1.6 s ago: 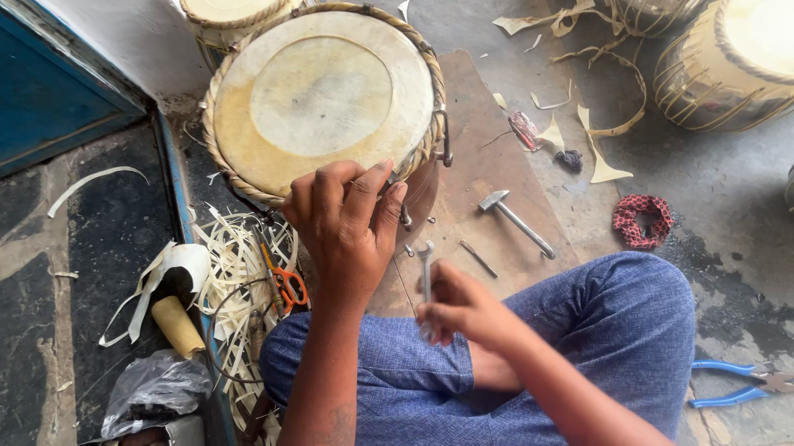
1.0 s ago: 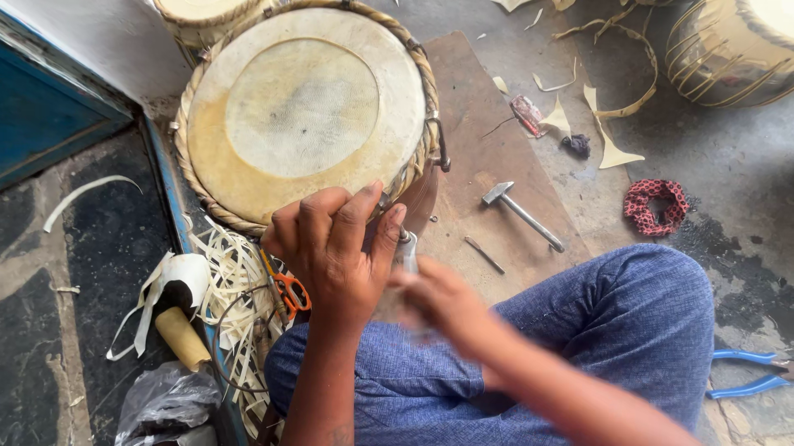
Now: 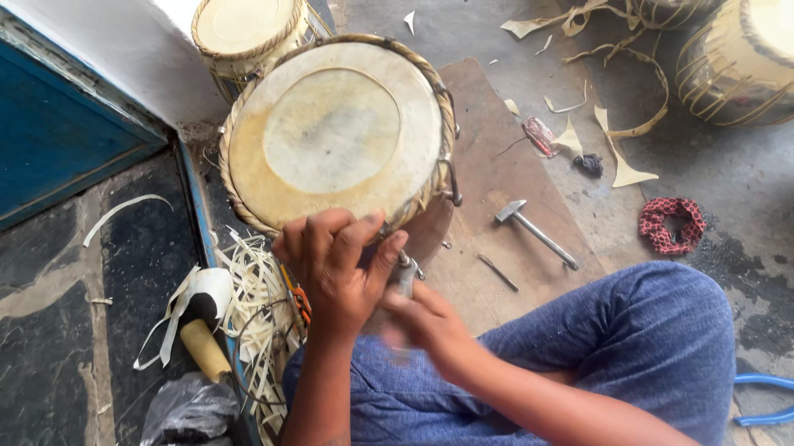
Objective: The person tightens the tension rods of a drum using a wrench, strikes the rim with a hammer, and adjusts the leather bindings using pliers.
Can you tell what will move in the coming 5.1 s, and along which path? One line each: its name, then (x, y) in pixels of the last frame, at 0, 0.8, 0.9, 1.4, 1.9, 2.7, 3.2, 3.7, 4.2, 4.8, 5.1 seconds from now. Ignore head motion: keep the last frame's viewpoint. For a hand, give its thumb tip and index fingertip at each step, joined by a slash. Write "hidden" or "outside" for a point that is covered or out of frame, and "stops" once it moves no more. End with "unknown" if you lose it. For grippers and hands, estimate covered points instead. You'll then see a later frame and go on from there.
wooden drum with metal tension rods: (337, 141) (348, 151) (350, 155) (356, 146) (352, 163) (354, 164) (350, 168) (347, 161) (353, 167) (349, 168) (346, 172)
small silver wrench: (402, 297) (387, 304) (386, 303) (443, 300) (396, 284) (451, 355) (398, 341) (430, 313) (402, 357) (435, 308) (388, 345)
left hand: (406, 239)/(379, 220) (406, 242)/(383, 228) (406, 246)/(382, 230) (406, 238)/(382, 225) (419, 233)/(394, 220) (412, 278)/(389, 258) (409, 283)/(386, 260) (408, 278)/(383, 260) stops
right hand: (399, 303)/(390, 303) (375, 312)/(372, 303) (377, 301)/(367, 294) (442, 307)/(446, 318) (385, 279)/(378, 281) (454, 366)/(449, 351) (388, 341)/(376, 348) (437, 340)/(435, 340) (398, 369)/(395, 363) (439, 309)/(445, 328) (382, 347)/(377, 351)

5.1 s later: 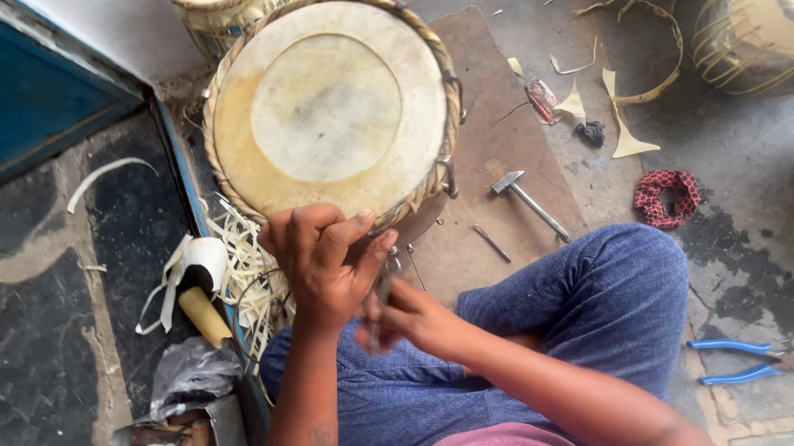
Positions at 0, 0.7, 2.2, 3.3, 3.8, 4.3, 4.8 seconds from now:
small silver wrench: (381, 301) (435, 268) (383, 280) (420, 259) (431, 296) (385, 252) (428, 245)
left hand: (398, 236)/(372, 220) (397, 235)/(364, 215) (398, 228)/(371, 218) (391, 222)/(369, 220) (387, 223)/(365, 217) (390, 214)/(366, 207) (395, 214)/(372, 205)
right hand: (375, 303)/(370, 306) (440, 273)/(442, 291) (374, 284)/(366, 279) (422, 267)/(422, 276) (431, 309)/(429, 306) (365, 261)/(360, 262) (437, 241)/(442, 261)

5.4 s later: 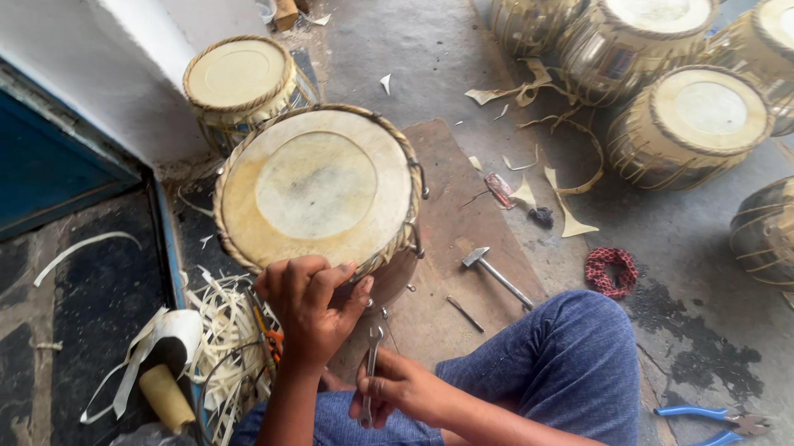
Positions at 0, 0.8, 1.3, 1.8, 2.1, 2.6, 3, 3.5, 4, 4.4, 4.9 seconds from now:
small silver wrench: (370, 374) (338, 370) (388, 335) (392, 359) (371, 315) (408, 306) (403, 367) (406, 355) (409, 343) (369, 327) (407, 318)
left hand: (370, 282)/(352, 270) (378, 284)/(358, 271) (377, 284)/(357, 271) (375, 283)/(355, 273) (380, 289)/(358, 273) (381, 289)/(362, 279) (382, 288)/(357, 267) (383, 288)/(366, 276) (375, 300)/(358, 289) (378, 296)/(355, 287) (382, 293)/(366, 286)
right hand: (362, 379)/(363, 381) (345, 349)/(336, 343) (388, 343)/(384, 353) (390, 369)/(391, 380) (340, 338)/(330, 339) (412, 318)/(418, 335) (399, 373)/(397, 379) (347, 338)/(332, 334) (416, 346)/(416, 361) (335, 352)/(328, 343) (417, 319)/(420, 334)

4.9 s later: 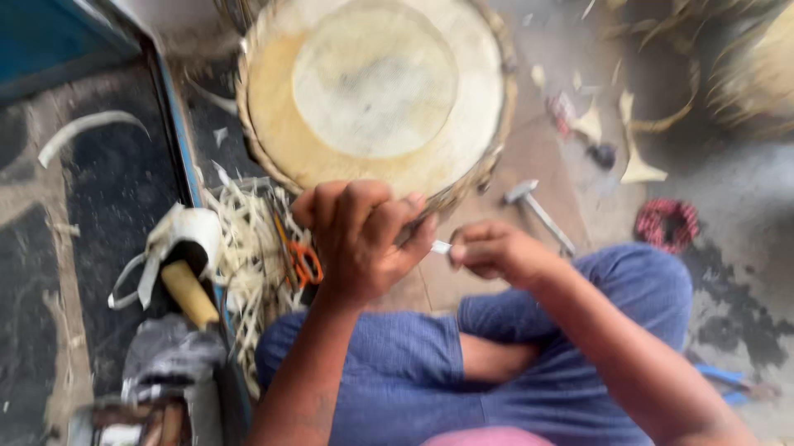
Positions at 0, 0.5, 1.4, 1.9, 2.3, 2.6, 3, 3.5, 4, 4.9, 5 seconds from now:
wooden drum with metal tension rods: (376, 93) (392, 111) (372, 116) (381, 124) (374, 126) (380, 119) (384, 116) (379, 129) stops
small silver wrench: (447, 250) (450, 330) (450, 288) (451, 262) (416, 307) (432, 289) (451, 266) (414, 315) (413, 314) (412, 312) (399, 298)
left hand: (430, 225)/(414, 216) (376, 225)/(360, 188) (461, 202)/(442, 184) (444, 225)/(430, 213) (439, 223)/(425, 209) (448, 227)/(429, 207) (439, 232)/(427, 221) (437, 235)/(420, 219) (438, 236)/(422, 223) (433, 225)/(416, 218) (435, 226)/(417, 219)
right hand: (458, 253)/(459, 268) (448, 337)/(459, 348) (411, 265)/(404, 241) (454, 265)/(454, 286) (412, 311)/(404, 310) (393, 261)/(379, 253) (451, 277)/(466, 295) (413, 321)/(401, 315) (397, 272)/(381, 265) (407, 311)/(399, 306) (396, 289)/(386, 280)

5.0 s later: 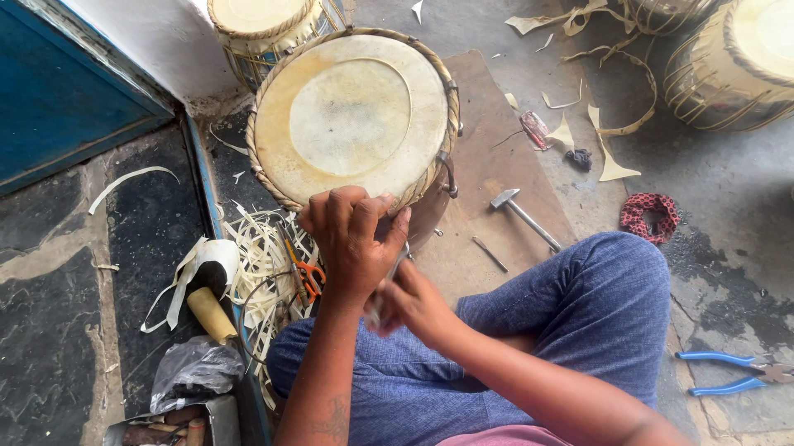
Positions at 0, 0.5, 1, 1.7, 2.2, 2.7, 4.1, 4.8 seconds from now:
wooden drum with metal tension rods: (352, 130) (349, 128) (342, 130) (346, 126) (350, 129) (342, 117) (373, 125) (375, 128)
small silver wrench: (386, 285) (394, 283) (427, 244) (452, 263) (404, 249) (424, 246) hidden (429, 304)
left hand: (406, 211)/(387, 202) (406, 211)/(388, 202) (403, 210)/(385, 208) (403, 211)/(384, 203) (408, 214)/(387, 207) (398, 208)/(382, 207) (436, 209)/(418, 195) (412, 224)/(394, 209)
right hand: (381, 276)/(374, 271) (396, 264)/(381, 267) (431, 239)/(442, 260) (451, 277)/(445, 276) (370, 266)/(362, 254) (430, 249)/(435, 269) (400, 256)/(390, 252) (431, 317)/(425, 321)

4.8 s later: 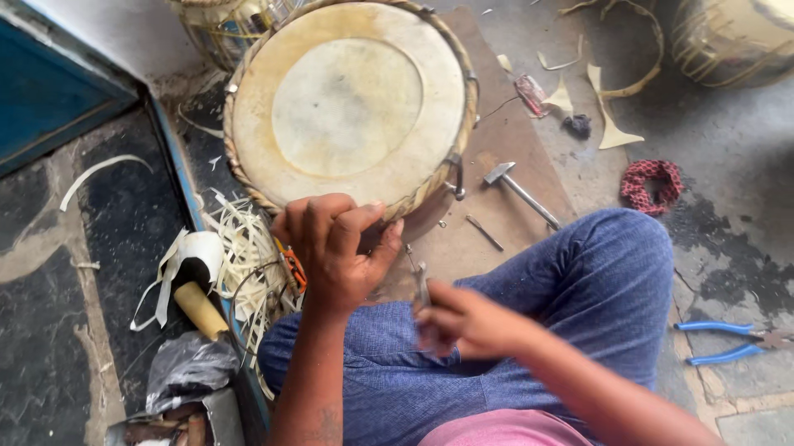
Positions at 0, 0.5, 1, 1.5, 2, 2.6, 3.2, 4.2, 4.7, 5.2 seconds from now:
wooden drum with metal tension rods: (351, 116) (348, 110) (346, 117) (349, 119) (343, 123) (341, 122) (339, 134) (292, 131) (300, 133) (328, 120)
small silver wrench: (423, 300) (406, 274) (419, 290) (381, 294) (437, 268) (414, 271) (387, 266) (429, 263) (431, 256) (404, 283)
left hand: (400, 223)/(379, 210) (399, 222)/(376, 210) (395, 222)/(374, 209) (399, 230)/(378, 218) (391, 231)/(372, 219) (394, 229)/(371, 220) (387, 226)/(366, 216) (408, 168)/(378, 141) (431, 171)/(400, 139) (397, 198)/(375, 185)
right hand: (426, 314)/(420, 317) (407, 282)/(398, 288) (426, 314)/(418, 309) (379, 284)/(370, 288) (442, 275)/(443, 287) (417, 283)/(410, 288) (363, 289)/(352, 288) (431, 269)/(423, 269) (430, 261)/(421, 262) (399, 291)/(398, 287)

